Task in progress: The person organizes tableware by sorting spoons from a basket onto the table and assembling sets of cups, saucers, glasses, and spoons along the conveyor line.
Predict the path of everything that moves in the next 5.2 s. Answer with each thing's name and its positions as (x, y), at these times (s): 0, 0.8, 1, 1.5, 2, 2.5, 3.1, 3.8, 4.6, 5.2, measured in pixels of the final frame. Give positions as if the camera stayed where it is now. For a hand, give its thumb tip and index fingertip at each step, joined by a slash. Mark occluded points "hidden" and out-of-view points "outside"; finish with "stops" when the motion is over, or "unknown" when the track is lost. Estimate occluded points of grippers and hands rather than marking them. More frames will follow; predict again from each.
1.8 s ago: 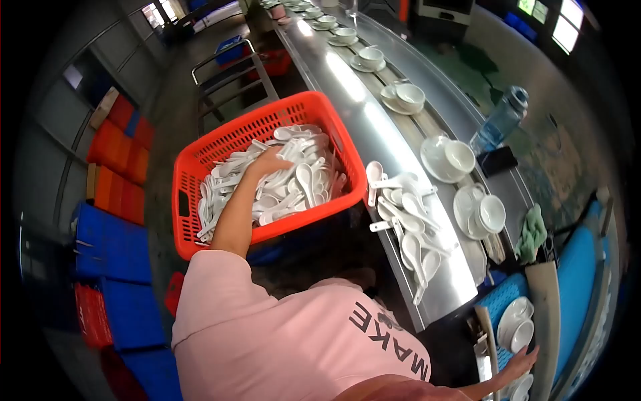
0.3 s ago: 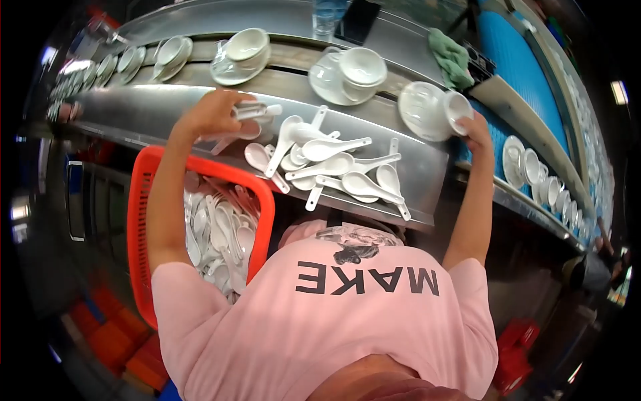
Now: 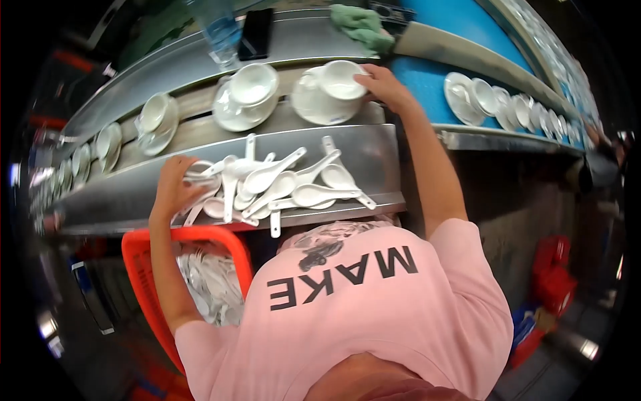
white dish set with glass: (329, 92) (114, 132) stops
white dish set with glass: (469, 98) (433, 92) (399, 83) (325, 81) (168, 104) stops
white dish set with glass: hidden hidden (450, 70) (450, 70) (450, 70) (449, 85) (352, 76) (286, 76) stops
white dish set with glass: hidden hidden hidden hidden hidden hidden (481, 92) (481, 92) (443, 85) (333, 83)
bunch of white spoons: (203, 180) (189, 194) stops
white ceramic spoon: hidden (184, 141) (180, 133) (220, 122) (210, 110) (190, 120) hidden hidden hidden hidden
white ceramic spoon: hidden hidden hidden hidden hidden hidden hidden (181, 152) (177, 151) (156, 137)
white ceramic spoon: hidden hidden hidden hidden hidden hidden hidden hidden (155, 198) (171, 181)
small clear glass: hidden hidden hidden hidden (299, 90) (299, 90) (255, 93) (212, 104) (212, 104) hidden
left hand: (205, 187)/(197, 162) (184, 145)/(182, 137) (174, 130)/(171, 118) (200, 119)/(204, 117) (202, 100)/(200, 96) (184, 105)/(179, 110) (249, 92)/(244, 76) (172, 155)/(169, 156) (174, 161)/(175, 153) (169, 187)/(167, 182)
right hand: (357, 78)/(354, 73) (459, 97)/(459, 84) (432, 87)/(429, 72) (366, 76)/(359, 66) (449, 63)/(451, 54) (475, 106)/(482, 97) (406, 82)/(402, 67) (443, 64)/(446, 53) (468, 101)/(470, 90) (373, 81)/(363, 68)

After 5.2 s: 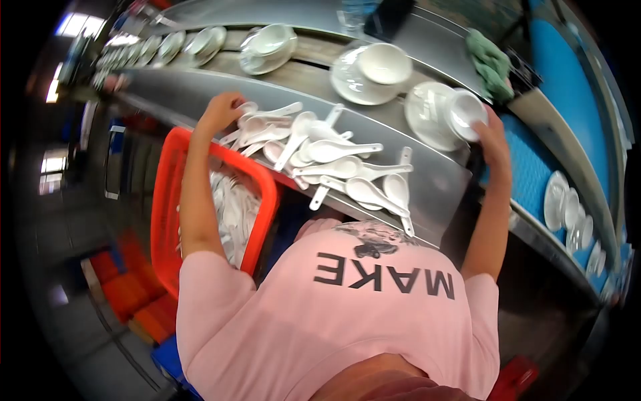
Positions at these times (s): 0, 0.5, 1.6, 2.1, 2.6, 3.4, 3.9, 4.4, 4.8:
white dish set with glass: (446, 116) (196, 38) stops
white dish set with glass: (561, 203) (556, 197) (245, 36) stops
white dish set with glass: hidden (578, 227) (446, 110) (418, 99) (204, 37) stops
white dish set with glass: hidden hidden (557, 199) (557, 199) (557, 199) (518, 161) (437, 106) (259, 42) (259, 42)
white dish set with glass: hidden hidden (590, 245) (590, 245) (590, 245) (590, 245) (590, 245) (590, 245) (568, 222)
white ceramic spoon: (245, 107) (252, 81) (208, 56) (208, 56) (208, 56) (208, 56) hidden hidden hidden
white ceramic spoon: (280, 111) (280, 111) (280, 111) (280, 111) (268, 100) (259, 66) (235, 57) hidden hidden
white ceramic spoon: hidden hidden hidden hidden hidden (307, 73) (307, 73) (294, 73) (233, 58)
small clear glass: hidden hidden (341, 36) (220, 34) (220, 34) (220, 34) (220, 34) hidden hidden
left hand: (240, 110)/(241, 105) (234, 74)/(235, 63) (349, 51)/(337, 29) (281, 88)/(282, 81) (262, 103)/(260, 102) (259, 63)/(256, 59) (276, 62)/(271, 62) (288, 77)/(284, 47) (225, 66)/(221, 55)
right hand: (475, 123)/(473, 105) (570, 204)/(577, 204) (474, 120)/(475, 98) (457, 101)/(457, 89) (571, 181)/(581, 177) (539, 182)/(545, 171) (467, 111)/(466, 95) (550, 159)/(552, 151) (576, 234)/(577, 234)

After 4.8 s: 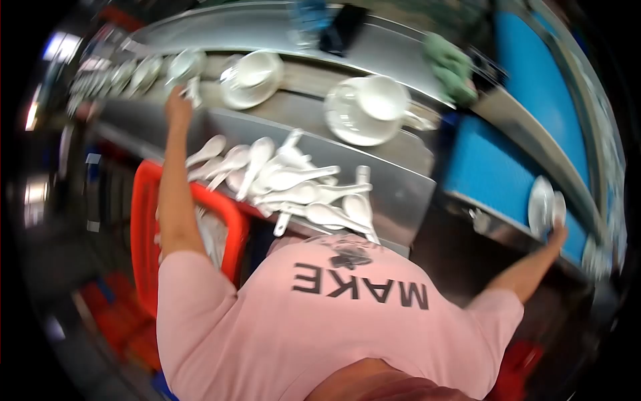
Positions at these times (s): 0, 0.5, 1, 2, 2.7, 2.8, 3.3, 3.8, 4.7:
white dish set with glass: (546, 209) (481, 163) (377, 119) (307, 89) stops
white ceramic spoon: (192, 92) (207, 96) (190, 92) hidden hidden hidden hidden hidden hidden
white ceramic spoon: (208, 149) (208, 149) (203, 132) (196, 88) (196, 88) (196, 88) hidden hidden hidden
white ceramic spoon: hidden (206, 169) (206, 169) (208, 168) (261, 115) (273, 113) (285, 88) stops
left hand: (186, 100)/(182, 89) (204, 105)/(201, 98) (199, 123)/(198, 115) (214, 160)/(212, 152) (251, 110)/(244, 113) (261, 109)/(255, 113) (253, 120)/(247, 124) (256, 128)/(252, 132) (257, 126)/(253, 132)
right hand: (557, 218)/(557, 218) (507, 176)/(511, 164) (410, 116)/(405, 99) unknown

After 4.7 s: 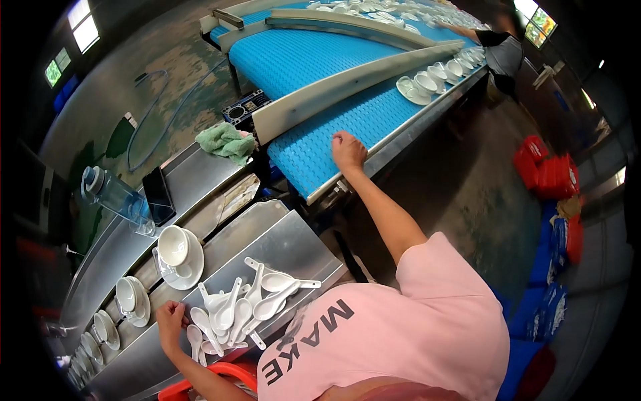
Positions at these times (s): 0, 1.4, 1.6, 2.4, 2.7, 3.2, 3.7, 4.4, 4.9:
white dish set with glass: (414, 89) (414, 89) (414, 89) (414, 89) (414, 89) (414, 89) (414, 89) (414, 89) (309, 158)
right hand: (339, 138)/(336, 138) (338, 139)/(336, 138) (338, 139)/(335, 139) (338, 139)/(336, 139) (338, 139)/(336, 139) (332, 202)/(327, 200) (310, 252)/(307, 245) (335, 170)/(335, 169) (333, 149)/(332, 135)

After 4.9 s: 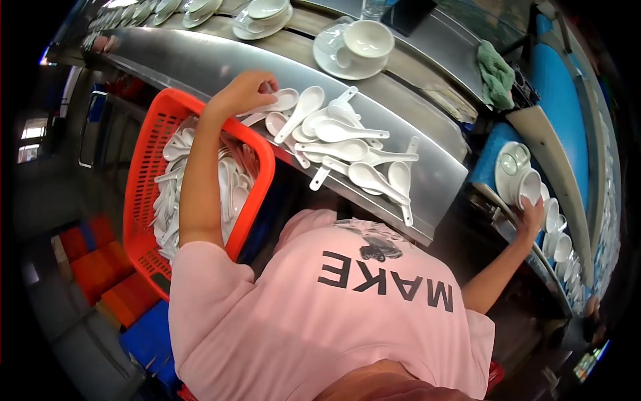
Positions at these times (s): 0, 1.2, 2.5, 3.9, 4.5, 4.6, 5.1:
white dish set with glass: (517, 175) outside stops
white dish set with glass: hidden (530, 188) outside stops
white dish set with glass: hidden hidden (538, 205) (447, 101) (432, 92) stops
white dish set with glass: hidden hidden hidden (562, 220) (562, 220) (562, 220) (538, 195)
white ceramic spoon: (277, 101) (255, 59) (314, 39) hidden hidden hidden hidden
white ceramic spoon: hidden (272, 103) (272, 90) (311, 36) (311, 36) (311, 36) hidden
left hand: (274, 99)/(272, 92) (256, 55)/(254, 39) (268, 76)/(274, 69) (332, 61)/(333, 61) (302, 73)/(301, 68) (296, 89)/(295, 83) (312, 94)/(313, 91)
right hand: (523, 194)/(531, 187) (538, 199)/(544, 187) (554, 219)/(555, 220) (484, 91)/(486, 89) (557, 163)/(561, 161) (567, 218)/(575, 219) (543, 215)/(550, 206)

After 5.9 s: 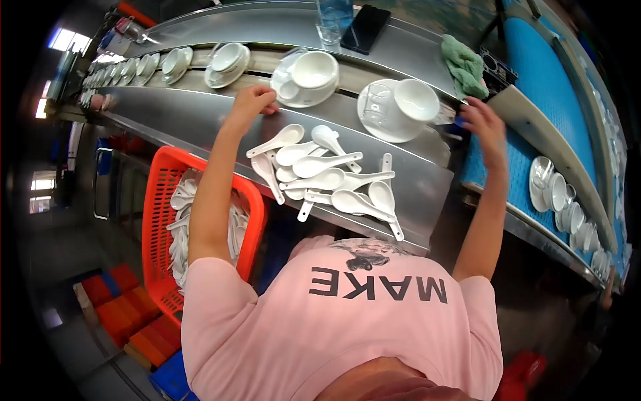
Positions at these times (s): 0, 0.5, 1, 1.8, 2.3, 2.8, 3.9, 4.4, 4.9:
white dish set with glass: (547, 184) (536, 178) (467, 139) (391, 113) stops
white dish set with glass: hidden hidden (557, 195) (544, 188) (518, 165) (427, 122) (406, 110) stops
white dish set with glass: hidden hidden hidden (570, 211) (570, 211) (570, 211) (517, 175) (437, 126) (424, 114)
white ceramic spoon: (280, 139) (280, 126) (317, 117) (296, 75) (296, 75) hidden hidden hidden hidden
white ceramic spoon: (329, 140) (329, 140) (329, 140) (345, 142) (338, 116) (342, 97) (275, 41) stops
small clear glass: hidden hidden hidden (543, 172) (512, 151) (410, 116) (381, 82) (336, 87) (320, 80)
left hand: (275, 97)/(274, 97) (275, 113)/(280, 106) (307, 110)/(299, 111) (332, 144)/(343, 128) (324, 115)/(323, 113) (327, 111)/(327, 103) (328, 112)/(329, 102) (342, 82)/(330, 74) (302, 141)/(299, 138)
right hand: (475, 110)/(472, 101) (544, 196)/(548, 191) (494, 149)/(494, 129) (559, 192)/(567, 191) (531, 183)/(537, 174) (456, 123)/(454, 108) (533, 190)/(538, 181) (463, 132)/(466, 119) (452, 120)/(452, 115)

